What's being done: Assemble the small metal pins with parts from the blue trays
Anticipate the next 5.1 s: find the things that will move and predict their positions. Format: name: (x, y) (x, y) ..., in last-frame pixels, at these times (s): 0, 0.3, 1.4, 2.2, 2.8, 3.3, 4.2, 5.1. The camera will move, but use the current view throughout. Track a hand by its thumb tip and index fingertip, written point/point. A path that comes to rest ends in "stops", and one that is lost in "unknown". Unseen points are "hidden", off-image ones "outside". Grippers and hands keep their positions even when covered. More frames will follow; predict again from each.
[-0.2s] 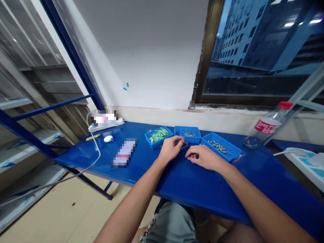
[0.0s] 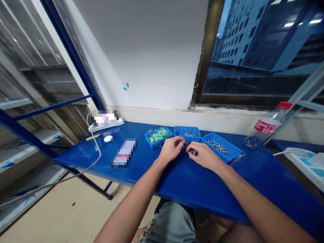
left hand: (184, 142)/(187, 141) (190, 145)/(191, 143) (188, 145)/(188, 143) (185, 147)/(187, 145) (184, 144)/(186, 140) (182, 149)/(186, 146) (181, 146)/(186, 143) (188, 145)/(189, 139)
right hand: (190, 152)/(187, 153) (192, 144)/(189, 145) (191, 146)/(188, 143) (188, 145)/(188, 145) (194, 141)/(192, 140) (199, 135)/(194, 134) (199, 135)/(194, 134) (190, 147)/(188, 145)

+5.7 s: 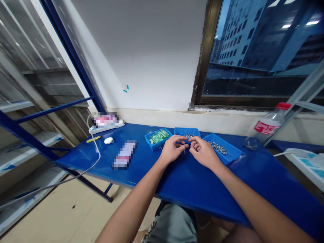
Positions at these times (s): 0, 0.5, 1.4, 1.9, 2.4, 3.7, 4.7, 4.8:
right hand: (193, 148)/(189, 143) (190, 150)/(186, 151) (188, 148)/(185, 148) (190, 149)/(186, 149) (189, 148)/(185, 149) (189, 145)/(185, 145) stops

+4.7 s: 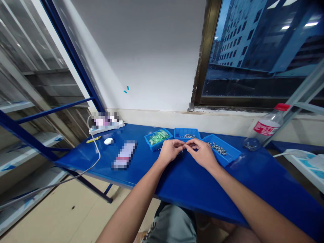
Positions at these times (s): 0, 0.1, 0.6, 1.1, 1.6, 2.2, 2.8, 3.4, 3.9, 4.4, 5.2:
thin metal pin: hidden hidden hidden hidden (191, 150) (191, 150) (191, 150) (191, 150) (190, 149) (189, 148) (188, 144)
right hand: (187, 146)/(186, 146) (187, 147)/(186, 146) (189, 146)/(187, 145) (187, 146)/(187, 145) (196, 140)/(193, 134) (204, 139)/(203, 138) (202, 152)/(194, 151) (199, 151)/(192, 150) (196, 151)/(189, 150) (194, 150)/(188, 150) (190, 147)/(186, 143)

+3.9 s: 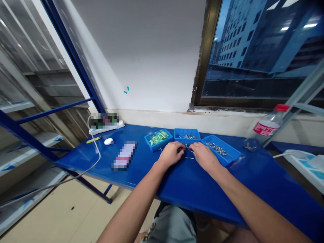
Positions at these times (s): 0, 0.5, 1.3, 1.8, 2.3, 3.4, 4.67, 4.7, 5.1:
thin metal pin: (189, 158) (189, 158) (189, 158) (189, 158) (189, 158) (189, 158) (190, 158) (190, 158) (190, 150)
left hand: (182, 150)/(186, 149) (183, 150)/(186, 149) (189, 146)/(191, 145) (185, 150)/(187, 145) (185, 147)/(187, 139) (187, 145)/(187, 146) (193, 160)/(195, 156) (193, 160)/(196, 157) (188, 153)/(193, 150)
right hand: (196, 151)/(189, 151) (194, 150)/(188, 150) (190, 148)/(186, 143) (188, 147)/(187, 145) (190, 147)/(187, 145) (189, 147)/(187, 146) (207, 140)/(203, 137) (208, 140)/(205, 137) (197, 142)/(194, 141)

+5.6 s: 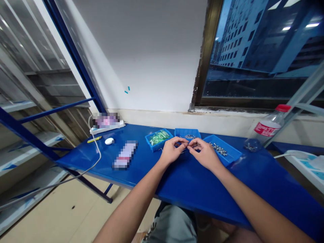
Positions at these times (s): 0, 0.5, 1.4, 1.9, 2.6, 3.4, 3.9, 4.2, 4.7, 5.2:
left hand: (188, 145)/(188, 143) (190, 145)/(190, 142) (189, 151)/(189, 139) (185, 139)/(181, 133) (179, 136)/(180, 133) (184, 143)/(185, 141) (187, 148)/(189, 145) (186, 145)/(188, 143) (187, 145)/(189, 141) (187, 148)/(188, 146)
right hand: (189, 148)/(190, 146) (192, 145)/(190, 145) (192, 147)/(192, 148) (188, 146)/(188, 147) (191, 151)/(181, 146) (190, 145)/(188, 143) (188, 145)/(188, 144) (189, 145)/(189, 145) (190, 147)/(186, 142) (190, 147)/(187, 147)

